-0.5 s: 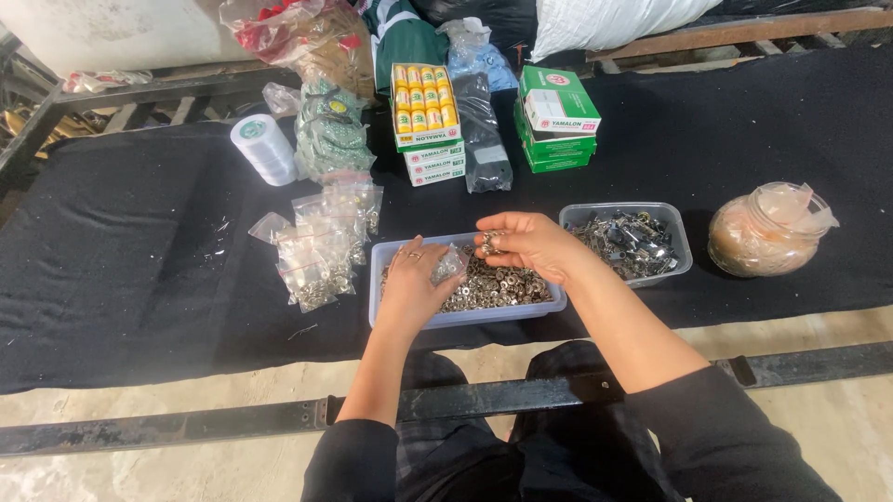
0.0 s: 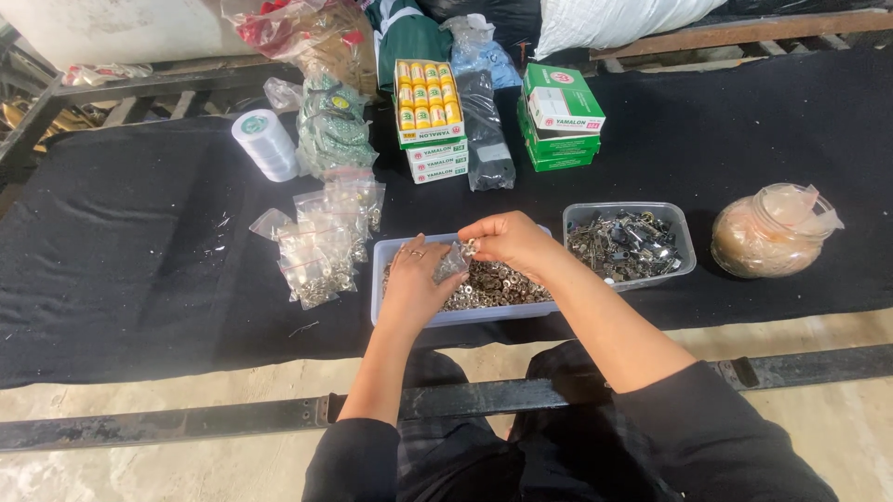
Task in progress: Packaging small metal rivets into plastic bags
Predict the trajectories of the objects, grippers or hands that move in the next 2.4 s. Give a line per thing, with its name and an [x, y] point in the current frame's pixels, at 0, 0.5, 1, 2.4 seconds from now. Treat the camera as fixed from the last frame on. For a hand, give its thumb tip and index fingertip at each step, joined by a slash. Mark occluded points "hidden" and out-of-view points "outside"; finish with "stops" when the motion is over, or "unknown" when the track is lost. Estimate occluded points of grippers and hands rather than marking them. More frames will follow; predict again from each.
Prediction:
small clear plastic bag: [451, 262] [452, 262] [453, 262] [433, 270]
left hand: [464, 279]/[448, 251] [464, 279]/[448, 251] [465, 279]/[449, 251] [396, 241]/[429, 227]
right hand: [474, 246]/[460, 233] [473, 244]/[458, 231] [470, 247]/[450, 234] [487, 263]/[480, 254]

